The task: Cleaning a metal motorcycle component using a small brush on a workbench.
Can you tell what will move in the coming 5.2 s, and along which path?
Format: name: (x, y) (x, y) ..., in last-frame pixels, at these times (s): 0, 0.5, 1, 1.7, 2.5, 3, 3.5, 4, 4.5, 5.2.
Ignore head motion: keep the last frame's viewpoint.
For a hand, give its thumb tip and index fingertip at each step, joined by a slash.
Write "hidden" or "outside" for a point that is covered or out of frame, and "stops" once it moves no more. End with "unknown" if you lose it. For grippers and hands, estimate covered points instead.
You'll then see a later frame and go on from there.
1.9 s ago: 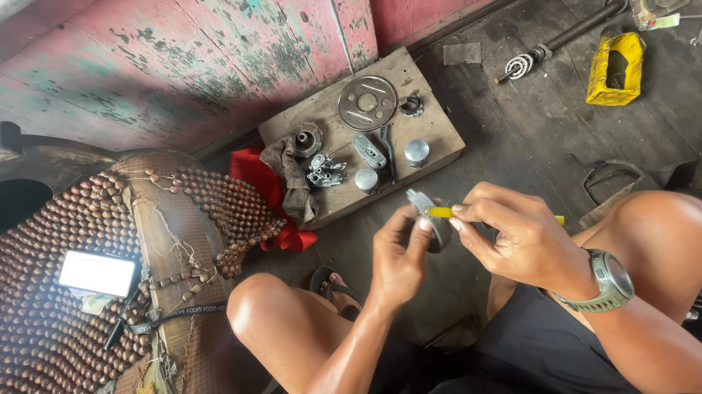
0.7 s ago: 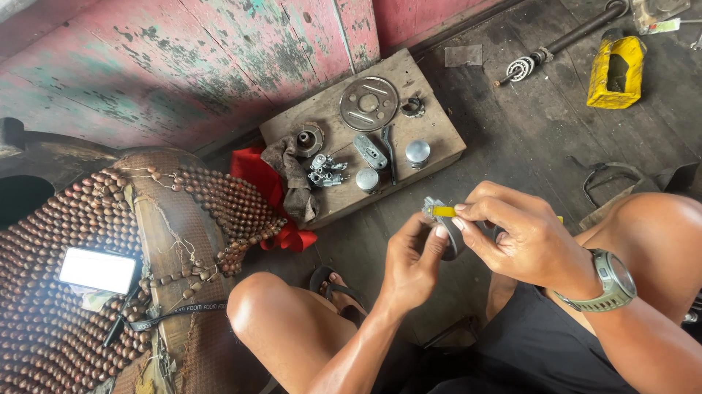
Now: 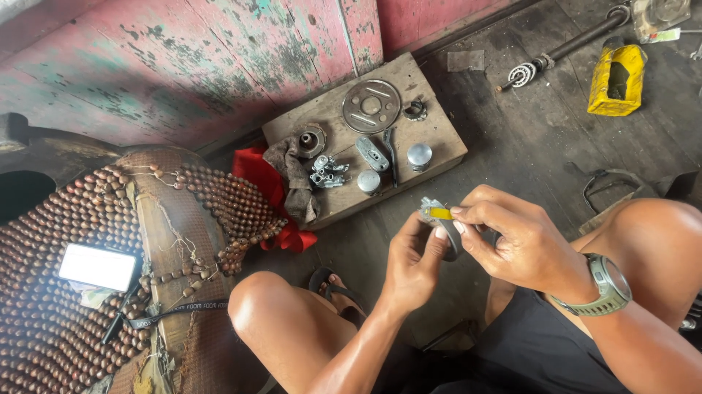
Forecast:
curved gray metal brake shoe: (446, 228) (432, 217) (430, 218) (419, 219) (443, 229) (431, 221) (438, 227) (436, 226) (442, 228) (449, 235)
yellow toothbrush: (488, 219) (487, 220) (485, 222) (473, 229) (482, 226) (485, 227) (485, 232) (490, 228) (491, 229) (484, 221)
left hand: (445, 229)/(451, 228) (437, 224)/(442, 206) (430, 223)/(433, 219) (416, 223)/(419, 225) (444, 231)/(448, 227) (424, 219)/(430, 219) (434, 227)/(438, 230) (430, 224)/(434, 223) (440, 230)/(446, 226) (446, 235)/(455, 227)

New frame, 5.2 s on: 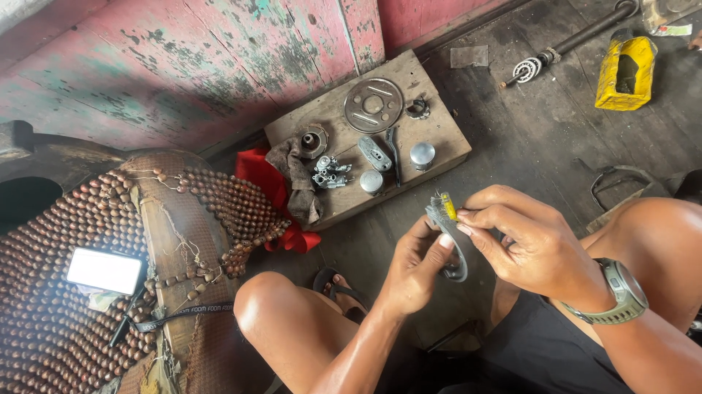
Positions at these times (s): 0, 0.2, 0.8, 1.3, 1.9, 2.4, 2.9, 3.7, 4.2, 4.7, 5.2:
curved gray metal brake shoe: (452, 238) (439, 228) (432, 224) (387, 181) (358, 195) (380, 167) (404, 201) (394, 158) (385, 186) (405, 202) (413, 205)
yellow toothbrush: (488, 224) (489, 228) (488, 231) (448, 121) (415, 82) (439, 76) (441, 59) (429, 81) (452, 158) (481, 167) (473, 186)
left hand: (449, 238)/(458, 229) (435, 226)/(445, 222) (425, 219)/(441, 215) (374, 176)/(380, 181) (347, 195)/(348, 205) (369, 168)/(370, 181) (394, 197)/(392, 206) (395, 171)/(383, 139) (378, 185)/(388, 184) (395, 201)/(403, 208) (405, 206)/(414, 198)
right hand: (468, 227)/(470, 230) (464, 230)/(469, 234) (466, 231)/(468, 234) (455, 101)/(455, 93) (435, 73)/(444, 69) (459, 70)/(474, 65) (460, 52)/(474, 47) (448, 76)/(461, 70) (424, 170)/(427, 170) (449, 182)/(447, 182) (439, 207)/(437, 203)

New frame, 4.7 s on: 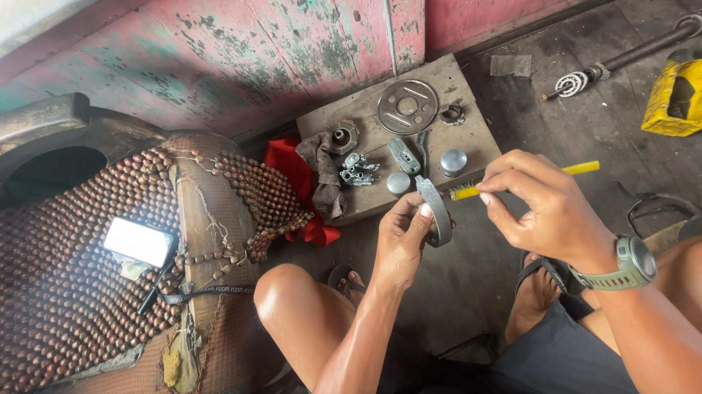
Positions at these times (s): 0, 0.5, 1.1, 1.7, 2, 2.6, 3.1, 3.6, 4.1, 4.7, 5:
curved gray metal brake shoe: (438, 208) (446, 211) (444, 214) (446, 215) (447, 215) (448, 217) (448, 217) (447, 214) (450, 213) (453, 222) (457, 227)
yellow toothbrush: (523, 181) (514, 200) (516, 202) (523, 202) (525, 203) (526, 205) (528, 206) (533, 204) (536, 197) (536, 214) (539, 228)
left hand: (428, 206)/(435, 214) (438, 212)/(447, 205) (438, 213)/(448, 205) (438, 215)/(449, 207) (439, 214)/(448, 217) (440, 216)/(451, 213) (440, 215)/(451, 214) (439, 214)/(450, 207) (444, 214)/(455, 205) (447, 222)/(456, 217) (451, 230)/(459, 223)
right hand: (487, 193)/(485, 192) (476, 216)/(475, 212) (481, 219)/(476, 210) (485, 219)/(481, 210) (486, 220)/(483, 210) (489, 221)/(483, 210) (489, 223)/(483, 212) (495, 220)/(490, 211) (489, 222)/(485, 213) (496, 233)/(492, 226) (497, 247)/(489, 240)

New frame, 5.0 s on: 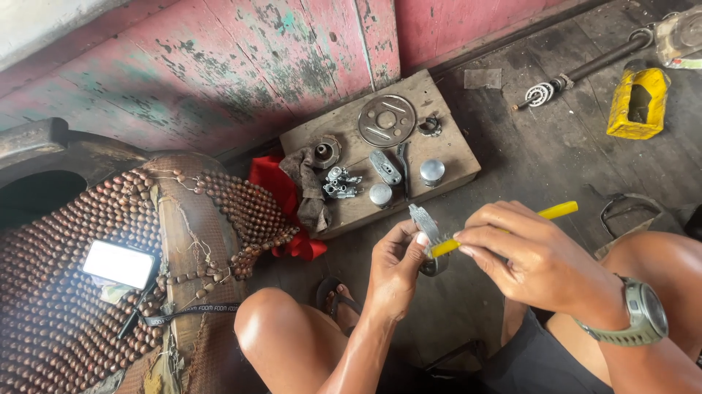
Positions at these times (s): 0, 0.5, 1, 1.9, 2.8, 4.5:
yellow toothbrush: (502, 229) (511, 238) (505, 230) (493, 231) (496, 213) hidden
left hand: (425, 236)/(433, 229) (430, 249)/(436, 242) (430, 245)/(438, 237) (424, 237)/(433, 230) (422, 234)/(430, 224) (431, 220)/(442, 221)
right hand: (465, 249)/(458, 243) (476, 256)/(469, 252) (470, 248)/(465, 243) (461, 249)/(458, 244) (465, 230)/(460, 226) unknown

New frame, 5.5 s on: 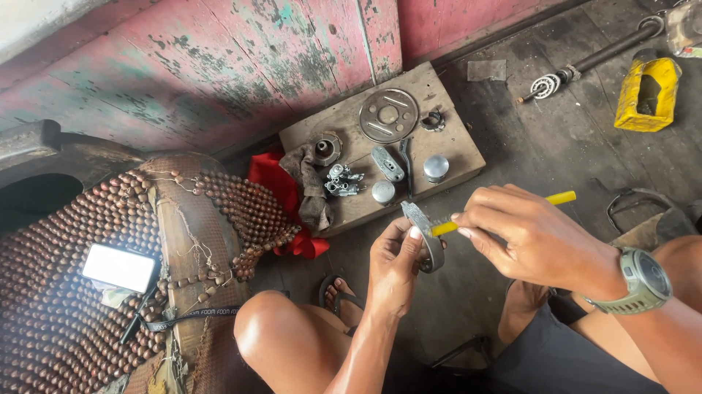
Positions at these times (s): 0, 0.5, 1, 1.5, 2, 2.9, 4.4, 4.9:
curved gray metal brake shoe: (427, 232) (426, 232) (425, 232) (422, 233) (413, 241) (373, 245) (365, 227) (370, 230)
yellow toothbrush: (502, 213) (502, 216) (497, 220) (483, 230) (481, 220) (437, 216) (412, 205) (422, 195)
left hand: (418, 230)/(427, 225) (419, 229)/(426, 226) (418, 230)/(427, 223) (415, 231)/(424, 227) (407, 244)/(412, 232) (363, 247)/(374, 233) (362, 231)/(365, 228) (365, 231)/(372, 229)
right hand: (464, 231)/(463, 229) (464, 236)/(461, 233) (459, 242)/(457, 238) (448, 249)/(451, 246) (444, 245)/(448, 245) (402, 246)/(402, 243) (381, 229)/(388, 229) (389, 221)/(393, 221)

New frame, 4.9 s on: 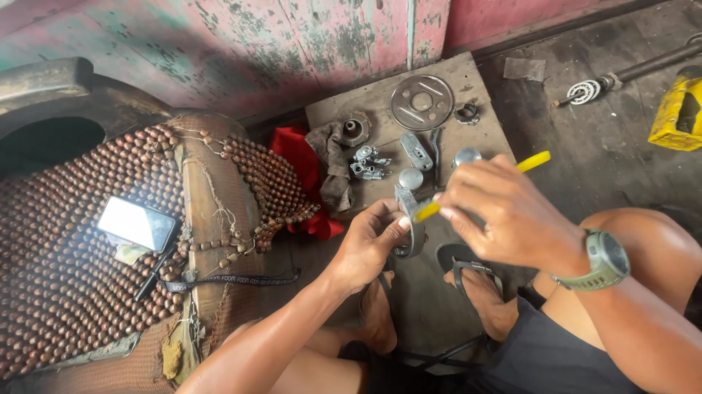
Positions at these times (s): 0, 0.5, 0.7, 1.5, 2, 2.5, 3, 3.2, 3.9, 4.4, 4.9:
curved gray metal brake shoe: (412, 218) (435, 215) (439, 210) (409, 214) (411, 218) (408, 213) (411, 214) (413, 217) stops
yellow toothbrush: (482, 187) (512, 192) (511, 198) (466, 200) (483, 186) (478, 190) (470, 207) (489, 185) (484, 194) (479, 201) (477, 212)
left hand: (409, 219)/(413, 218) (432, 217)/(436, 215) (434, 214)/(437, 213) (405, 218)/(407, 218) (408, 221)/(413, 216) (406, 218)/(412, 212) (408, 220)/(418, 211) (409, 224)/(419, 211) (408, 221)/(421, 219) (411, 223)/(421, 226) (410, 224)/(421, 225)
right hand: (442, 210)/(445, 211) (468, 213)/(474, 214) (472, 216)/(476, 220) (435, 223)/(442, 224) (441, 211)/(446, 212) (435, 220)/(445, 222) (434, 229)/(439, 229) (442, 209)/(454, 214) (439, 222)/(450, 226) (438, 223)/(444, 224) (435, 230)/(444, 231)

